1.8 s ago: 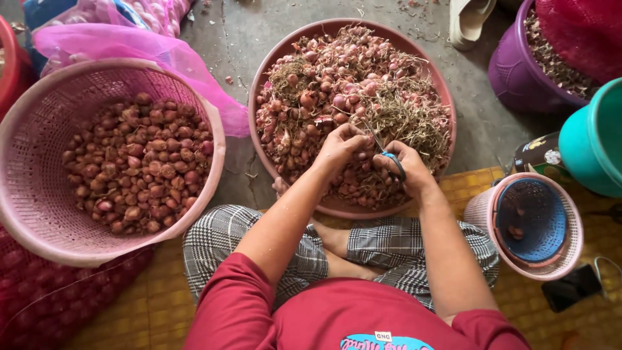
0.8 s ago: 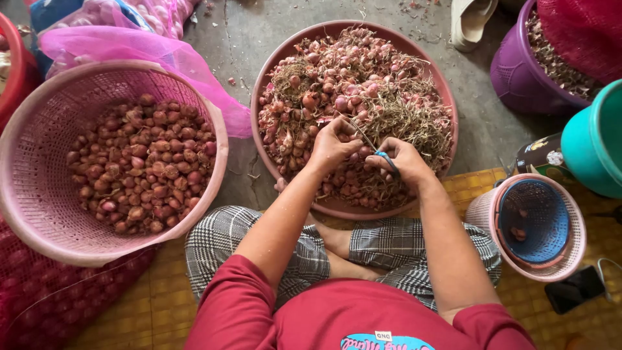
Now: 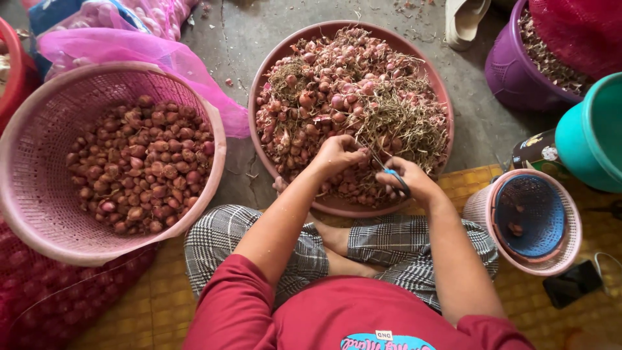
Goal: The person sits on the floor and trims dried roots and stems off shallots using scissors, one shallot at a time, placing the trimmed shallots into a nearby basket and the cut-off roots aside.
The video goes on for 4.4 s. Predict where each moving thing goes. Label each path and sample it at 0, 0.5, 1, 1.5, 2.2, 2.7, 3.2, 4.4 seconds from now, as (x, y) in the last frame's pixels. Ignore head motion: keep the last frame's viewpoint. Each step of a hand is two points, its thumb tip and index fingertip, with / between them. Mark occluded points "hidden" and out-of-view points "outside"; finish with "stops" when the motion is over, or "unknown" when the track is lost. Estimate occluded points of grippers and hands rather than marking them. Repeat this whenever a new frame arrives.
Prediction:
blue-handled scissors: (387, 170) (391, 173) (374, 170) (389, 169) (386, 179) (397, 158) (382, 154) (384, 165)
small red shallot: (362, 153) (349, 152) (345, 154) (354, 157) (353, 157) (348, 149) hidden hidden
small red shallot: hidden hidden hidden hidden hidden hidden (356, 167) (333, 143)
left hand: (366, 153)/(360, 152) (352, 151)/(343, 148) (355, 156)/(348, 155) (357, 155)/(355, 155) (362, 160)/(353, 159) (355, 149)/(354, 150) (334, 139)/(344, 135) (351, 143)/(346, 134)
right hand: (379, 177)/(383, 175) (384, 181)/(388, 177) (366, 178)/(374, 173) (380, 178)/(389, 173) (379, 187)/(386, 183) (381, 168)/(387, 150) (369, 164)/(374, 148) (369, 177)/(384, 160)

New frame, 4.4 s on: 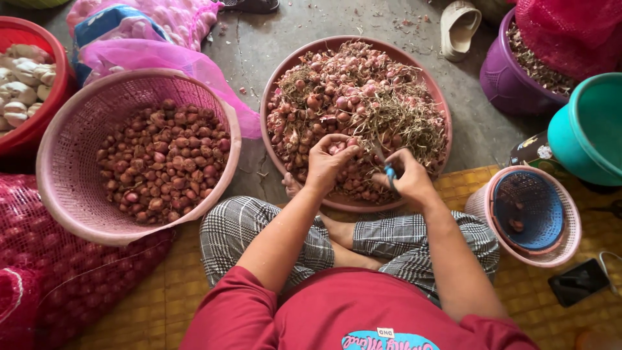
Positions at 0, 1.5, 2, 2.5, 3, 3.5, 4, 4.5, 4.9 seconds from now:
blue-handled scissors: (387, 167) (390, 163) (392, 157) (380, 176) (389, 168) (382, 151) (362, 144) (377, 148) (371, 163)
small red shallot: (338, 148) (357, 148) (372, 164) (357, 155) (336, 150) hidden hidden hidden hidden
left hand: (355, 148)/(350, 139) (351, 149)/(356, 147) (366, 165)/(370, 161) (357, 158)/(360, 159) (345, 151)/(342, 147) (311, 105)/(303, 92) (346, 132)/(339, 124) (344, 127)/(341, 122) (346, 140)/(338, 135)
right hand: (373, 179)/(387, 163) (374, 167)/(389, 151) (378, 164)/(389, 145) (369, 187)/(383, 176) (374, 174)/(387, 165) (369, 155)/(378, 152) (350, 148)/(360, 150) (365, 151)/(372, 151) (361, 168)/(368, 170)

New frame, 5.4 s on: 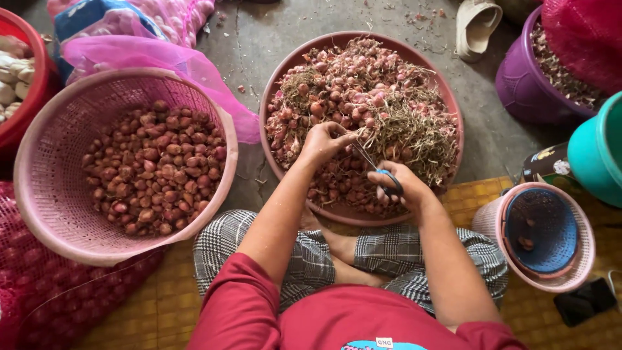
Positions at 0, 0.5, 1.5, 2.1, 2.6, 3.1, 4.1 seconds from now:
blue-handled scissors: (377, 170) (371, 162) (375, 178) (381, 165) (378, 175) (388, 159) (378, 185)
small red shallot: hidden hidden (339, 150) (340, 138) (353, 154) (356, 148) (360, 155)
left hand: (354, 139)/(346, 139) (351, 141)/(346, 140) (344, 150)/(334, 143) (345, 140)/(339, 146) (355, 155)/(350, 154) (350, 140)/(357, 142) (353, 150)/(354, 150)
right hand: (370, 173)/(374, 176) (360, 168)/(369, 167) (365, 186)/(373, 179) (369, 172)/(376, 167) (368, 182)/(376, 176) (368, 167)/(382, 150) (361, 194)/(381, 177)

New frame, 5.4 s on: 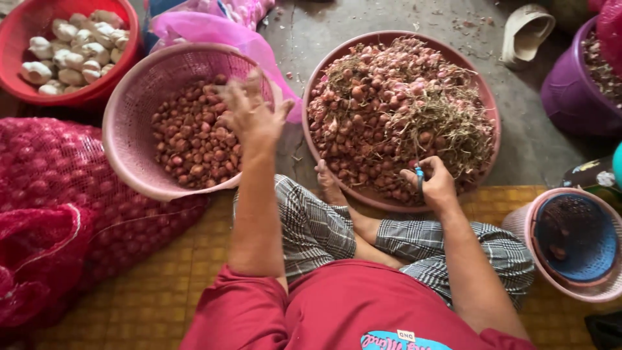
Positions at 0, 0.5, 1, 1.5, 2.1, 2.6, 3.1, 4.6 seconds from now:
blue-handled scissors: (419, 171) (433, 160) (427, 115) (432, 90) (417, 131) (416, 176) (413, 167) (427, 169)
small red shallot: hidden hidden hidden hidden (410, 119) (394, 135) (379, 138) (400, 127)
right hand: (403, 173)/(418, 168) (419, 158)/(430, 154) (408, 115)/(422, 110) (416, 87)/(434, 77) (402, 130)/(419, 111) (403, 179)/(413, 177) (400, 167)/(408, 168) (414, 171)/(417, 170)

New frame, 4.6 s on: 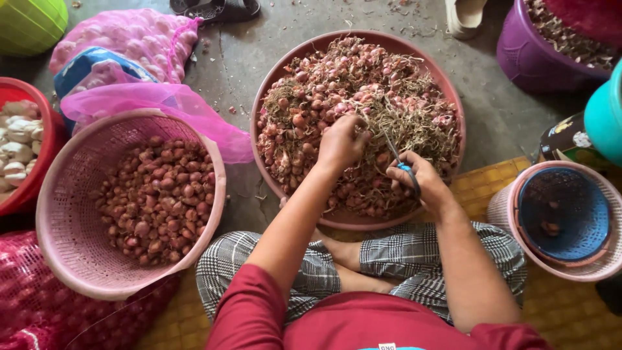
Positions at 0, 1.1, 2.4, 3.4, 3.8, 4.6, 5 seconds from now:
blue-handled scissors: (401, 165) (369, 166) (369, 174) (368, 173) (381, 168) (386, 178) (367, 171)
small red shallot: (363, 128) (345, 147) (334, 154) (340, 161) (331, 160) hidden hidden
left hand: (365, 134)/(360, 126) (348, 151)/(345, 146) (338, 153)/(331, 155) (346, 166)/(345, 161) (328, 162)/(328, 154) (340, 151)/(335, 146) (344, 157)/(342, 154)
right hand: (388, 171)/(392, 169) (358, 171)/(365, 173) (358, 181)/(365, 177) (358, 182)/(364, 177) (368, 176)/(372, 171) (374, 187)/(378, 179) (356, 179)/(365, 173)

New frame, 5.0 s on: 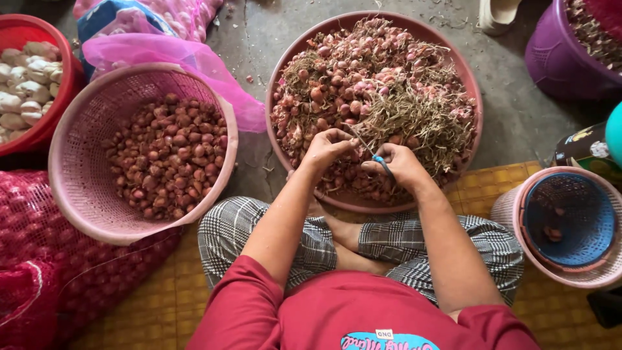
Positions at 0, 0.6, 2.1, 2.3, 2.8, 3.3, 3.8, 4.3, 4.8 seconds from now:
blue-handled scissors: (376, 158) (373, 155) (401, 166) (397, 169) (390, 168) (378, 161) (422, 158) (417, 173) (412, 163)
small red shallot: (354, 142) (364, 152) hidden hidden hidden hidden hidden hidden hidden
small red shallot: hidden hidden hidden hidden (353, 111) (351, 143) (365, 138) (380, 140) (369, 143)
left hand: (354, 142)/(352, 140) (363, 147)/(361, 149) (353, 123)/(350, 110) (348, 127)/(348, 107) (348, 133)/(353, 111) (357, 150)/(352, 141) (374, 139)/(363, 141) (387, 142)/(381, 141) (375, 140)/(373, 143)
right hand: (363, 165)/(373, 161) (363, 160)/(376, 141) (387, 174)/(394, 166) (385, 175)/(391, 170) (378, 175)/(385, 169) (368, 169)/(375, 164) (405, 164)/(412, 160) (407, 178)/(411, 176) (399, 171)/(407, 164)

